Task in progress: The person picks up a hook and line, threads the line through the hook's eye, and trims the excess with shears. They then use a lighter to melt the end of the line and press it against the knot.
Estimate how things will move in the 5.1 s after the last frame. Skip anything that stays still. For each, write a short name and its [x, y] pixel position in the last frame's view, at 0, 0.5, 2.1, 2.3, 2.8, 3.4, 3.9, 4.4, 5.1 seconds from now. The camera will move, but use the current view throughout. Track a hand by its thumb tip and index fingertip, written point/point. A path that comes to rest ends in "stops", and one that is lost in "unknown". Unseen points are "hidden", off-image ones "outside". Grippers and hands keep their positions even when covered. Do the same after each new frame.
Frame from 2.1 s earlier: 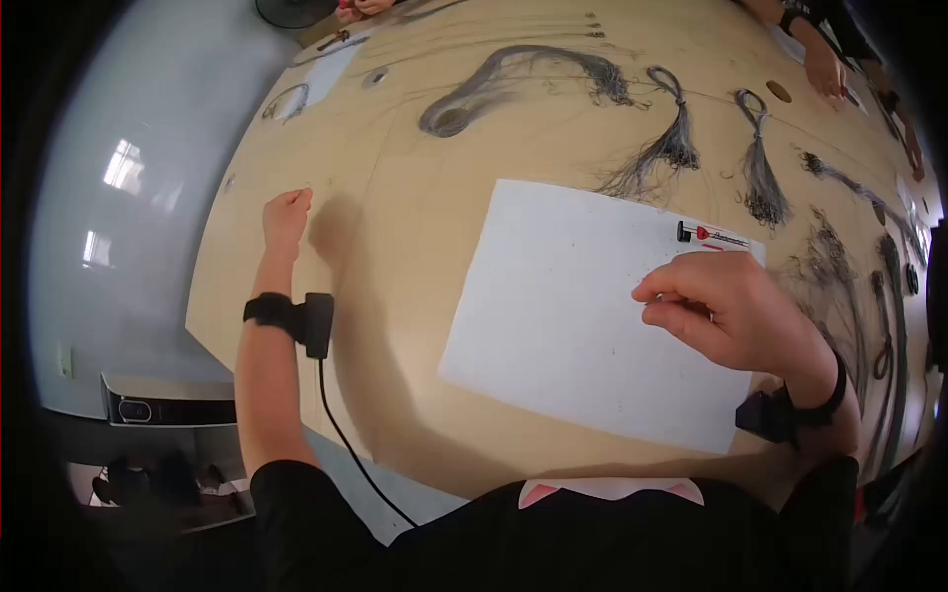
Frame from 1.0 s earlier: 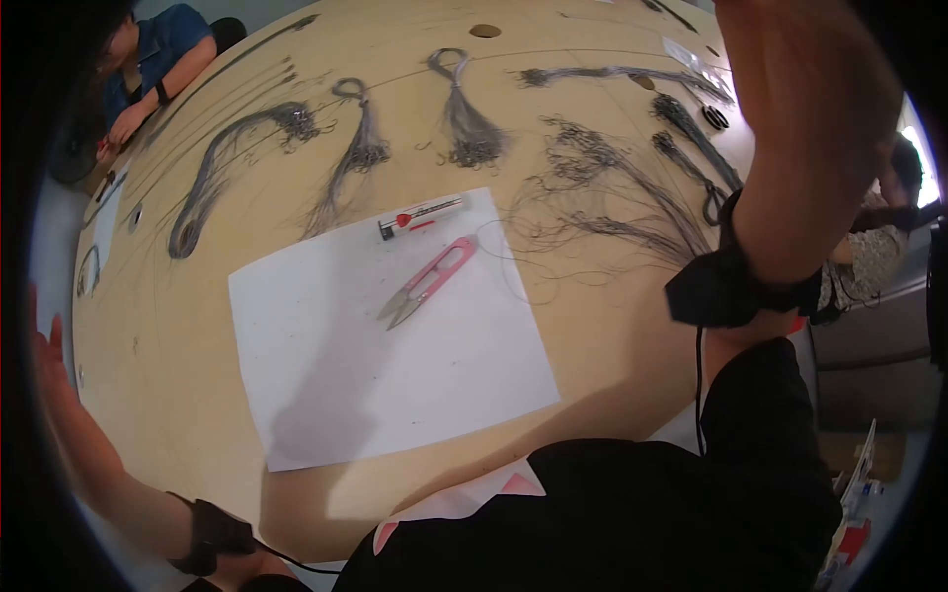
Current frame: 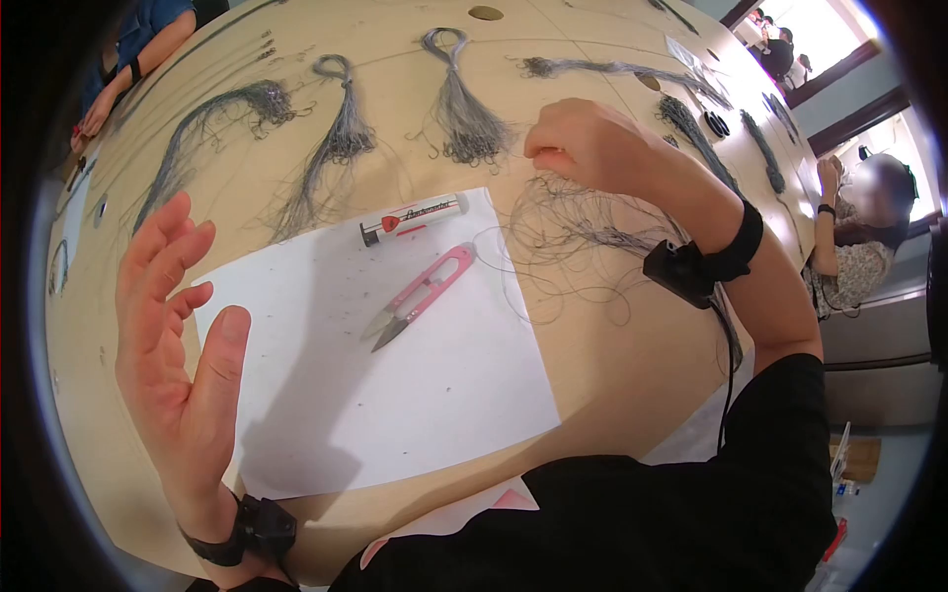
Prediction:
fishing hook with thin line: hidden hidden hidden hidden hidden hidden [541, 133] [456, 162] [237, 285]
left hand: [223, 316]/[201, 227] [248, 321]/[228, 236] unknown
right hand: [542, 159]/[536, 154] [541, 174]/[545, 170] [578, 173]/[576, 169] [548, 159]/[547, 150] [547, 166]/[538, 166] [552, 182]/[553, 175] [557, 137]/[562, 131] [352, 298]/[305, 300] [283, 294]/[263, 284]

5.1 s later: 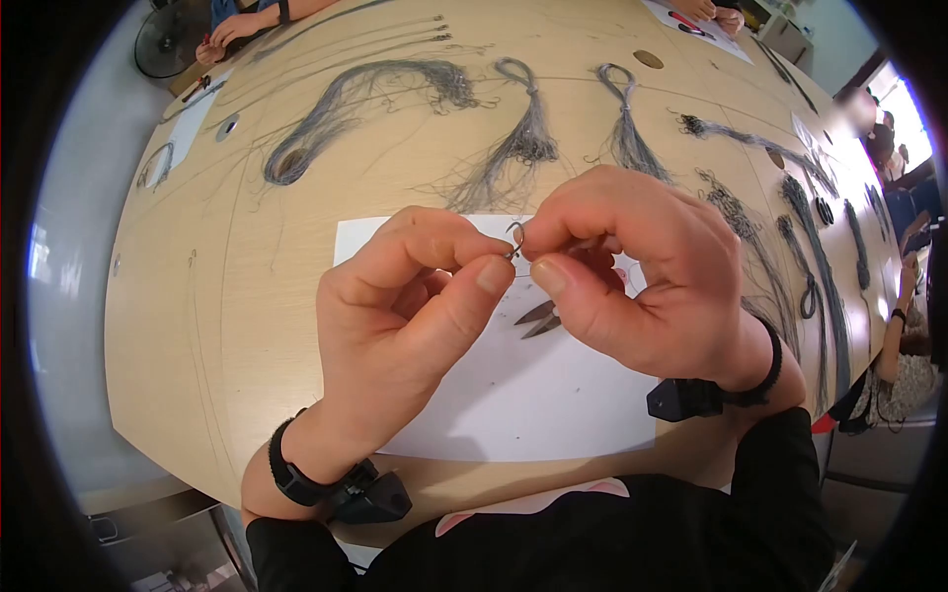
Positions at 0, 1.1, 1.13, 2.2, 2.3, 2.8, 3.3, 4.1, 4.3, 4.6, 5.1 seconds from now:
fishing hook with thin line: [515, 237] [533, 285] [532, 285] [535, 290] [537, 293] [527, 273] [537, 280] [534, 281] [537, 289] [535, 288] [530, 272]
left hand: [491, 277]/[495, 264] [519, 314]/[516, 310] [519, 313]/[517, 310] [523, 313]/[531, 311] [526, 317]/[533, 316] [508, 297]/[521, 298] [528, 304]/[535, 303] [520, 304]/[530, 306] [524, 305]/[538, 304] [515, 301]/[535, 307] [515, 284]/[537, 295]
right hand: [561, 259]/[557, 245] [569, 293]/[561, 290] [567, 293]/[561, 289] [573, 294]/[564, 283] [576, 296]/[566, 288] [572, 285]/[546, 277] [567, 290]/[559, 277] [559, 285]/[557, 272] [563, 283]/[561, 279] [568, 291]/[562, 278] [566, 277]/[548, 270]

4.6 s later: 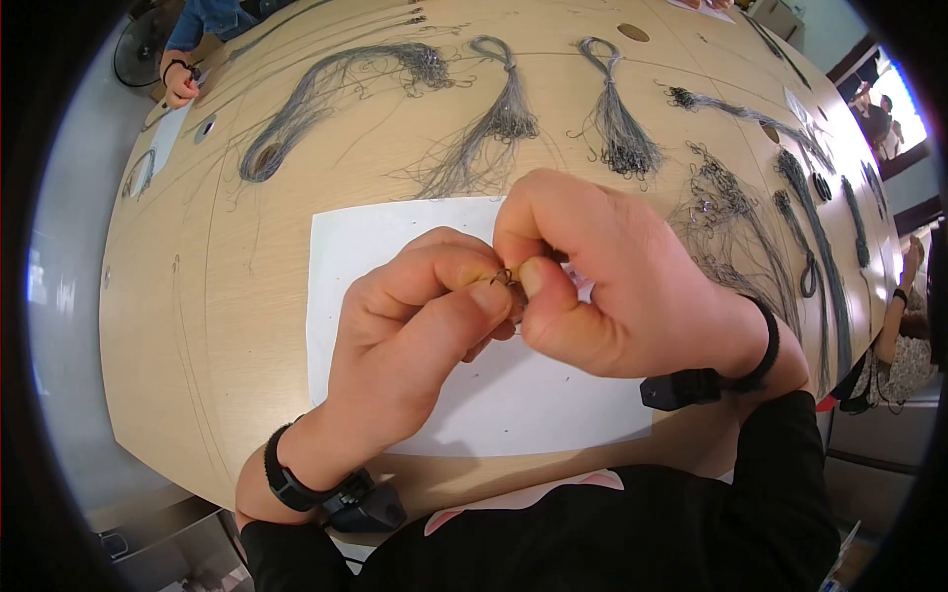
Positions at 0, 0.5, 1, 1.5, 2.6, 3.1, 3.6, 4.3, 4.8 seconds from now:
fishing hook with thin line: [504, 277] [497, 259] [499, 250] [500, 257] [507, 264] [506, 259] [514, 275] [514, 271] [494, 252]
left hand: [482, 293]/[504, 299] [480, 273]/[507, 284] [475, 270]/[497, 278] [475, 272]/[494, 283] [487, 286]/[494, 285] [484, 281]/[503, 285] [493, 295]/[506, 294] [491, 289]/[501, 285] [469, 270]/[488, 274]
right hand: [542, 279]/[533, 265] [539, 263]/[518, 256] [540, 258]/[532, 251] [536, 270]/[529, 262] [547, 273]/[534, 265] [536, 270]/[526, 259] [546, 278]/[534, 268] [553, 262]/[539, 261] [564, 227]/[547, 218]

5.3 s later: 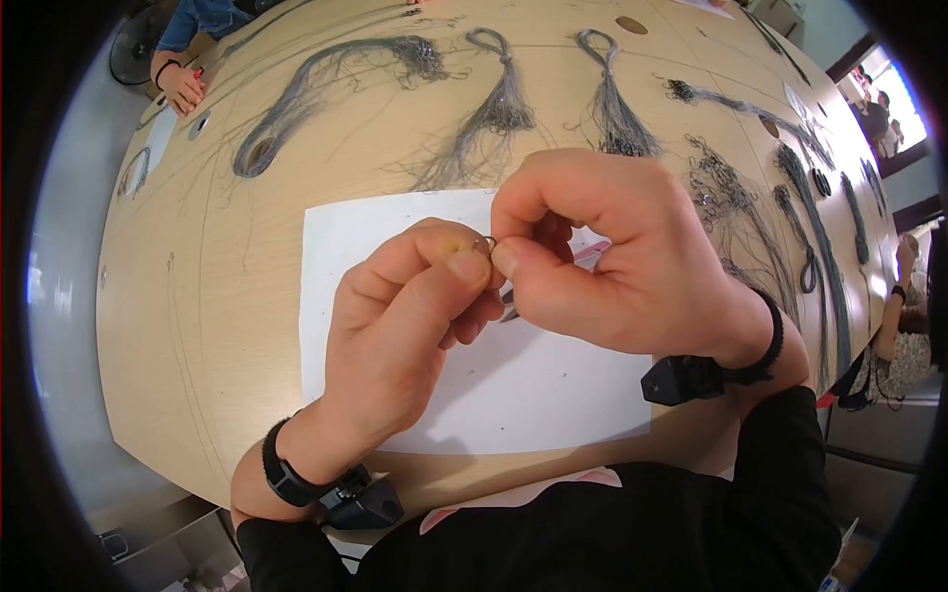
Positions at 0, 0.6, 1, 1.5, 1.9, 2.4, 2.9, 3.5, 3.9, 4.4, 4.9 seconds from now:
fishing hook with thin line: [489, 244] [434, 211] [388, 185] [468, 224] [490, 232] [443, 220] [418, 198] [431, 200] [449, 220] [443, 224] [436, 228]
pink thread shears: [587, 256] [550, 286] [534, 280] [617, 173] [594, 198] [596, 195] [561, 233] [512, 221] [492, 228] [479, 230] [475, 231]
right hand: [527, 248]/[516, 244] [560, 283]/[559, 255] [554, 288]/[554, 260] [520, 214]/[510, 201] [516, 241]/[532, 245] [529, 230]/[527, 216] [520, 258]/[483, 195] [508, 258]/[473, 133] [492, 281]/[469, 152] [483, 278]/[461, 167] [481, 281]/[464, 175]

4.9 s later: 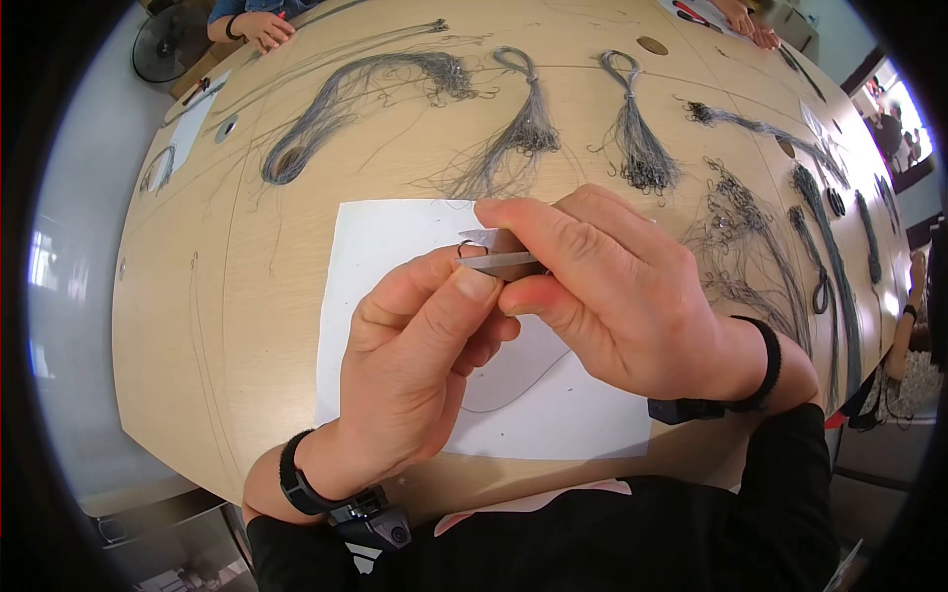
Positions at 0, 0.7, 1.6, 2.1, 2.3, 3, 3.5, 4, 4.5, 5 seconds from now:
fishing hook with thin line: [472, 250] [457, 250] [458, 246] [455, 246] [450, 242] [450, 243] [453, 244] [451, 242] [461, 249] [467, 259]
left hand: [467, 277]/[489, 245] [456, 279]/[482, 249] [441, 268]/[459, 255] [451, 277]/[465, 245] [432, 255]/[466, 248] [438, 250]/[461, 254] [448, 268]/[459, 242] [440, 275]/[454, 251] [452, 274]/[478, 272] [471, 286]/[474, 260]
right hand: [513, 301]/[502, 204] [522, 295]/[505, 224] [520, 295]/[510, 217] [518, 294]/[508, 223] [518, 291]/[508, 226] [521, 291]/[512, 230] [515, 302]/[515, 217] [520, 297]/[513, 228] [530, 308]/[516, 220] [523, 305]/[514, 234]

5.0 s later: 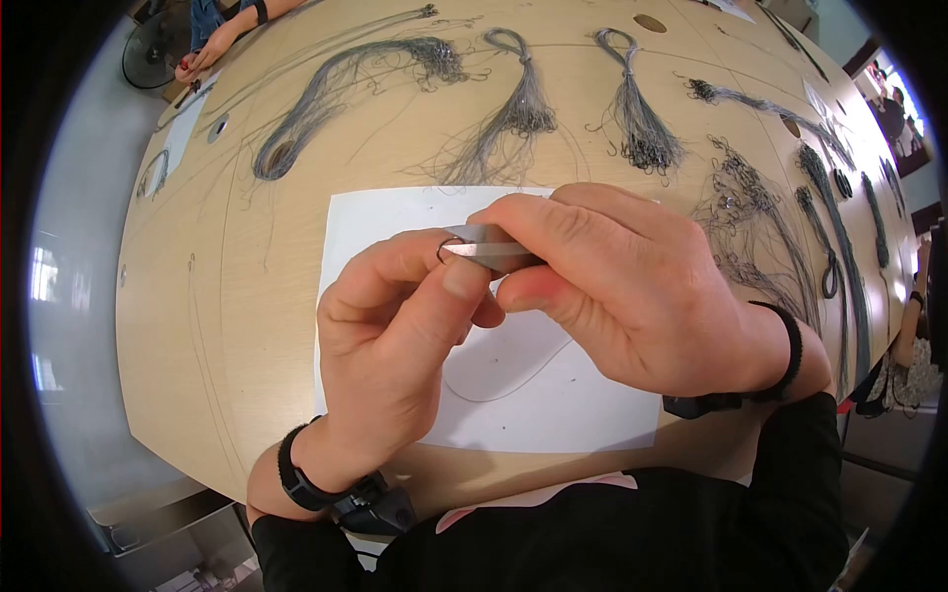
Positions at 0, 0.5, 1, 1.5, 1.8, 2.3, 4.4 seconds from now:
fishing hook with thin line: [449, 247] [441, 242] [437, 247] [434, 250] [443, 242] [491, 269] hidden
pink thread shears: [501, 249] [493, 245] [487, 249] [485, 252] [568, 231] [553, 240] [605, 221]
left hand: [455, 277]/[458, 248] [440, 271]/[454, 231] [439, 277]/[453, 233] [438, 272]/[453, 235] [440, 271]/[464, 247] [480, 288]/[508, 284] unknown
right hand: [514, 296]/[501, 218] [514, 288]/[500, 210] [508, 292]/[494, 214] [508, 293]/[490, 219] [532, 285]/[511, 189] [528, 272]/[497, 251] [547, 252]/[547, 250]

